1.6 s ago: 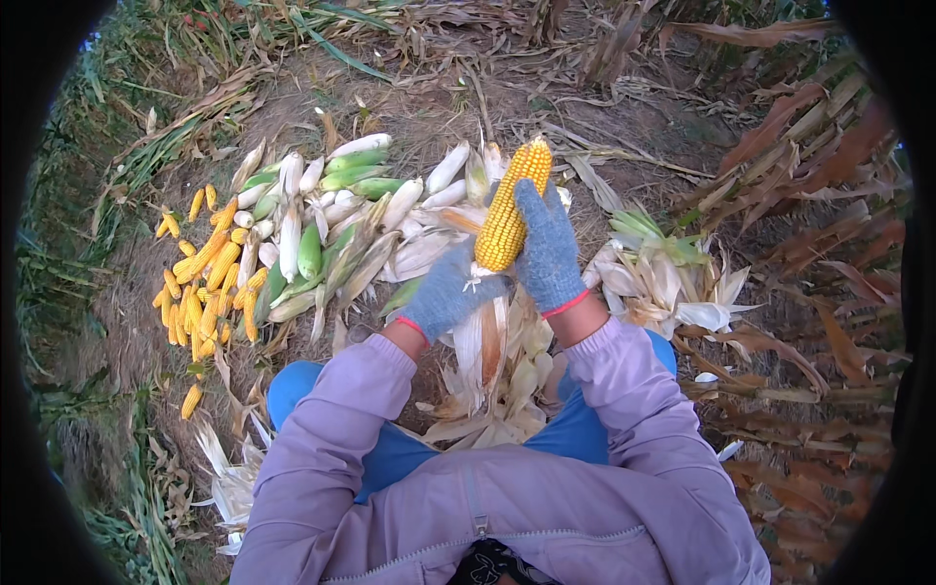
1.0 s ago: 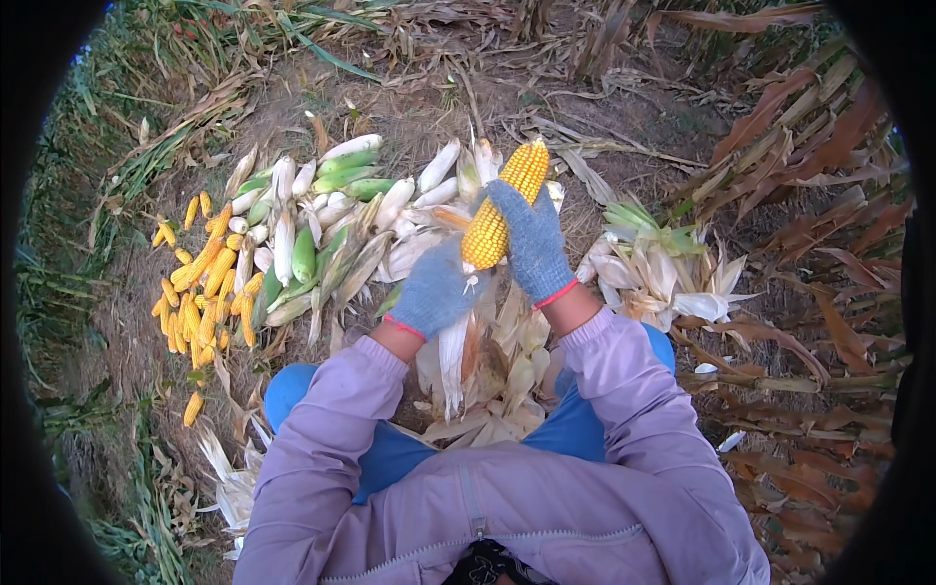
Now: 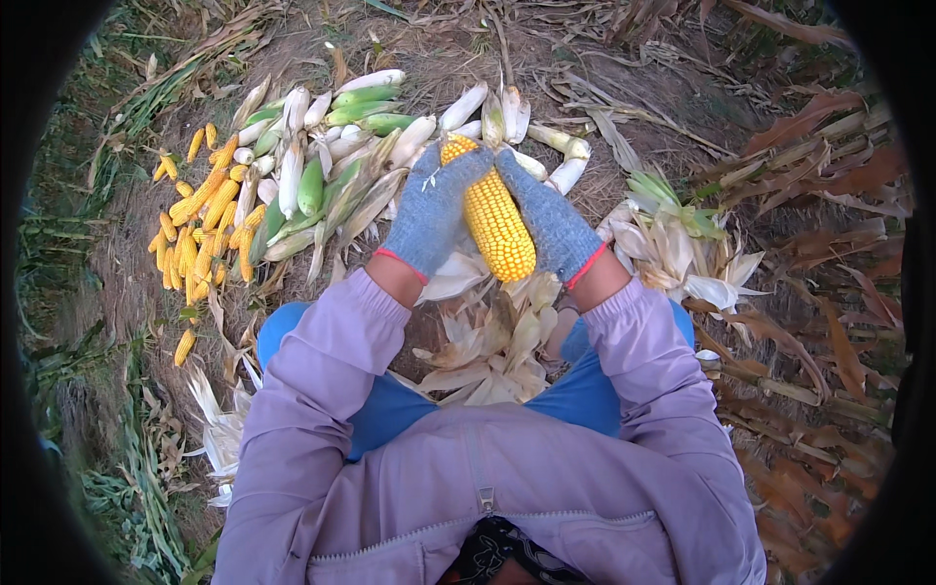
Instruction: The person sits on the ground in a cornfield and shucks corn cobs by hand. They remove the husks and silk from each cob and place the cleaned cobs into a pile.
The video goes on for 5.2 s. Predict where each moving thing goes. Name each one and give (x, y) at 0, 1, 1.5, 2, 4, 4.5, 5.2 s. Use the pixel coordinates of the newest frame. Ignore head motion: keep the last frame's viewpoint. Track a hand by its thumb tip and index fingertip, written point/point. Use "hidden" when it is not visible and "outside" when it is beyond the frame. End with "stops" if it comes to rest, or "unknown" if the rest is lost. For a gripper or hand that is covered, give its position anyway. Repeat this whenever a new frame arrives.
yellow shucked corn cob: (490, 209) (448, 168) (425, 186) (549, 174) hidden hidden hidden
large ear of corn: (357, 196) (357, 196) (357, 196) (357, 196) (343, 192) (341, 216) (369, 181)
left hand: (480, 158)/(480, 147) (474, 162)/(461, 140) (375, 131)/(383, 127) (458, 218)/(461, 199) (371, 206)/(377, 184) (385, 223)/(391, 201) (275, 115)/(306, 103)
right hand: (492, 168)/(468, 158) (488, 167)/(461, 173) (441, 234)/(450, 202) (551, 169)/(539, 180) (380, 166)/(368, 152) (374, 233)/(388, 215) (464, 251)/(491, 175)

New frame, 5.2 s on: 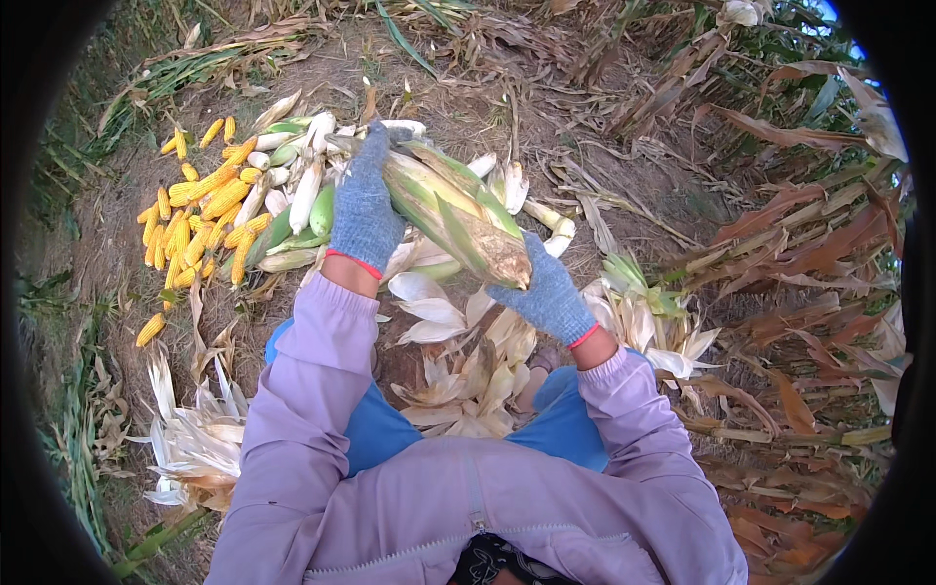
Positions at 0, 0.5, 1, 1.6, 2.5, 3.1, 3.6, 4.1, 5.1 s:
large ear of corn: (453, 212) (446, 219) (476, 236) (497, 249) (490, 314) (407, 179) (418, 174) (438, 162) (429, 211)
left hand: (372, 131)/(397, 132) (400, 124)/(417, 134) (492, 171)/(490, 165) (523, 227)/(521, 213) (565, 352)/(574, 338) (427, 146)/(418, 143) (438, 155)/(428, 155) (454, 157)/(429, 166) (429, 138)/(429, 145)
right hand: (489, 290)/(517, 234) (465, 303)/(472, 264) (460, 310)/(456, 287) (462, 317)/(449, 297) (457, 343)/(448, 318) (553, 217)/(549, 202) (629, 284)/(602, 261) (610, 243)/(581, 233) (627, 181)/(595, 152)

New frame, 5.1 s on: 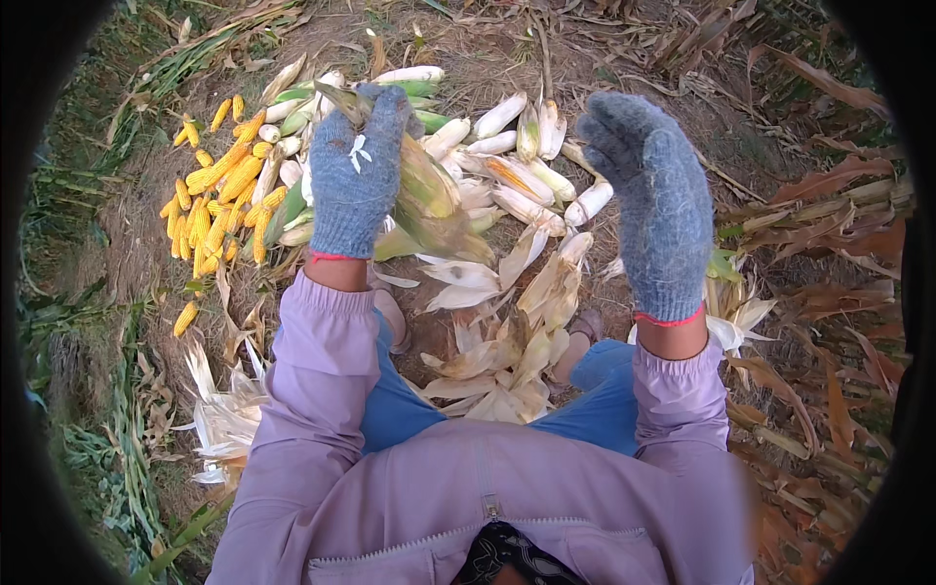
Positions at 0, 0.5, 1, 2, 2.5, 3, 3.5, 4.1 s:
large ear of corn: (417, 187) (408, 174) (410, 197) (408, 203) (415, 196) (415, 161) (417, 159) (443, 164)
left hand: (393, 100)/(400, 106) (408, 107)/(412, 108) (405, 105)/(408, 108) (345, 83)/(375, 112) (300, 89)/(344, 94) (310, 90)/(348, 85) (337, 103)/(348, 90) (338, 98)/(359, 87)
right hand: (682, 145)/(632, 97) (705, 566)/(762, 542) (629, 369)/(598, 237) (592, 142)/(555, 133) (503, 254)/(498, 182) (494, 231)/(504, 167) (490, 234)/(501, 190) (507, 257)/(554, 176)

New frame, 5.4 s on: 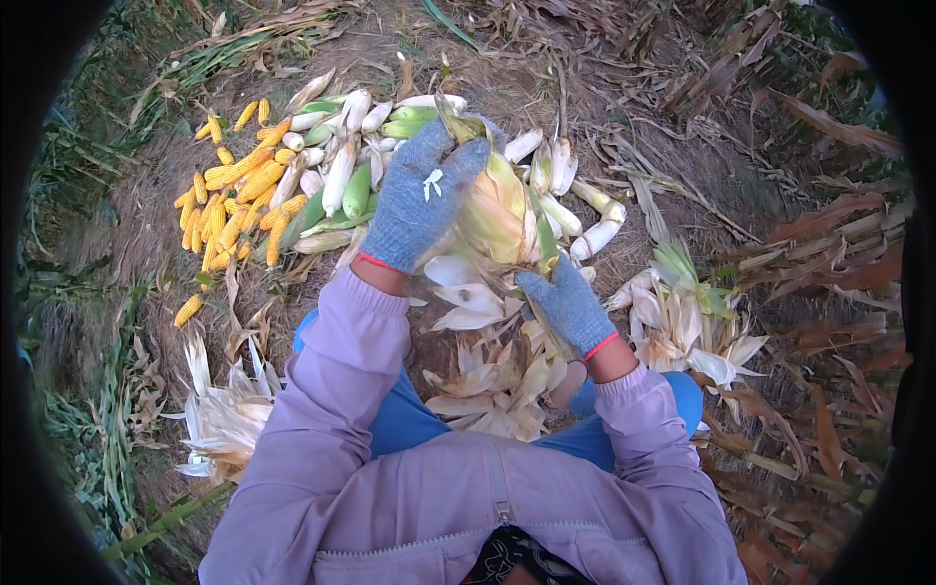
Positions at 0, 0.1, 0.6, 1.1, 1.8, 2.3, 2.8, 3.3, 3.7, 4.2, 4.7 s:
large ear of corn: (494, 205) (517, 221) (535, 258) (547, 220) (543, 230) (574, 283) (535, 261) (517, 214) (519, 200) (524, 211) (540, 199)
green outer corn husk leaves: hidden hidden hidden (545, 220) (607, 219) (635, 215) (765, 262) (688, 311) stops
left hand: (482, 158)/(490, 133) (517, 185)/(525, 158) (571, 376)/(603, 368) (550, 254)/(563, 206) (501, 171)/(537, 179) (537, 198)/(571, 210) (532, 192)/(550, 196) (490, 171)/(508, 159) (472, 172)/(478, 145) (482, 160)/(477, 153) (487, 176)/(487, 158)
right hand: (522, 279)/(536, 254) (522, 280)/(530, 258) (536, 294)/(539, 277) (546, 236)/(545, 239) (622, 204)/(589, 201) (670, 197)/(648, 177) (781, 258)/(765, 233) (531, 272)/(518, 238) (523, 274)/(559, 218) (537, 272)/(570, 216) (527, 264)/(560, 211)

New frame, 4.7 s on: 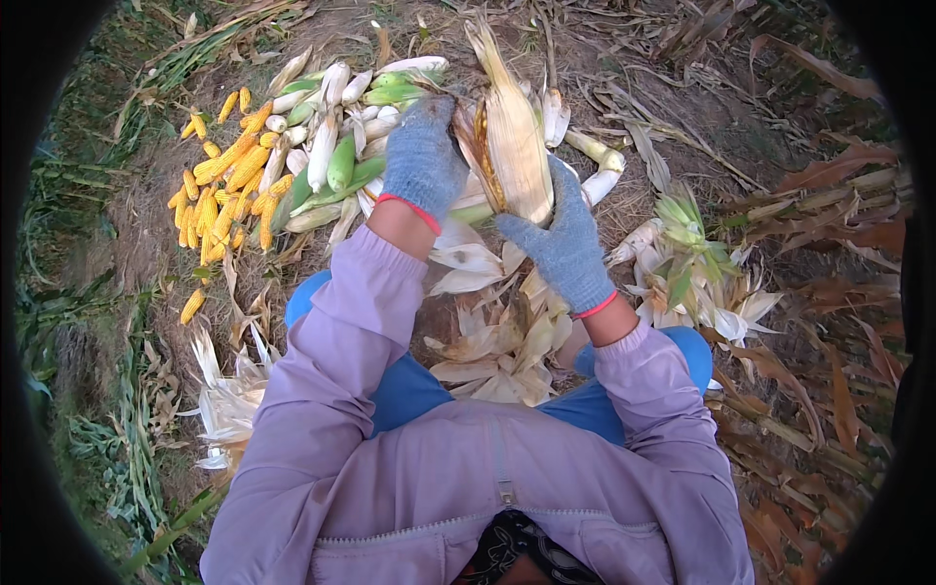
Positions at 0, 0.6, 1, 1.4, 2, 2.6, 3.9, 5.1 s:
large ear of corn: (516, 146) (559, 155) (567, 153) (618, 166) (520, 179) (507, 185) (556, 164) (582, 157)
left hand: (457, 128)/(456, 110) (510, 159)/(511, 132) (500, 191)/(506, 157) (471, 236)/(493, 204) (487, 151)/(487, 131) (468, 142)/(475, 125) (454, 119)/(486, 114) (436, 128)/(444, 116)
right hand: (505, 217)/(539, 158) (572, 175)/(550, 151) (574, 164)/(555, 154) (643, 148)/(620, 141) (507, 214)/(543, 168) (502, 235)/(526, 185) (555, 181)/(544, 160) (552, 175)/(594, 146)

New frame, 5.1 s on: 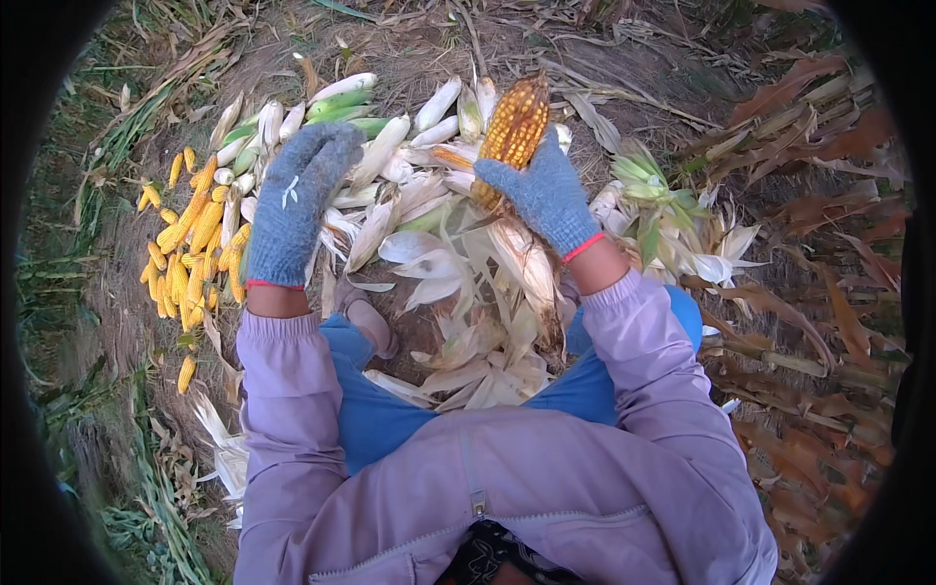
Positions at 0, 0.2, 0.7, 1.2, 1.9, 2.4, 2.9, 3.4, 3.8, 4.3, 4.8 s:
large ear of corn: (510, 139) (442, 180) (371, 171) (386, 172) (411, 154) (402, 177) (408, 191) (420, 171) (422, 171) (418, 174) (427, 157)
left hand: (348, 152)/(356, 137) (450, 174)/(430, 129) (339, 126)/(345, 108) (393, 131)/(373, 112) (341, 112)/(373, 89) (391, 138)/(383, 123) (378, 138)/(394, 109) (432, 127)/(393, 118) (377, 146)/(362, 118) (361, 129)/(375, 111) (359, 148)/(357, 120)
right hand: (483, 166)/(522, 125) (433, 226)/(433, 172) (447, 231)/(438, 191) (438, 225)/(451, 153) (445, 266)/(434, 205) (440, 253)/(458, 192) (443, 277)/(426, 220) (437, 249)/(457, 192) (431, 266)/(431, 207) (433, 262)/(440, 204) (441, 261)/(432, 214)

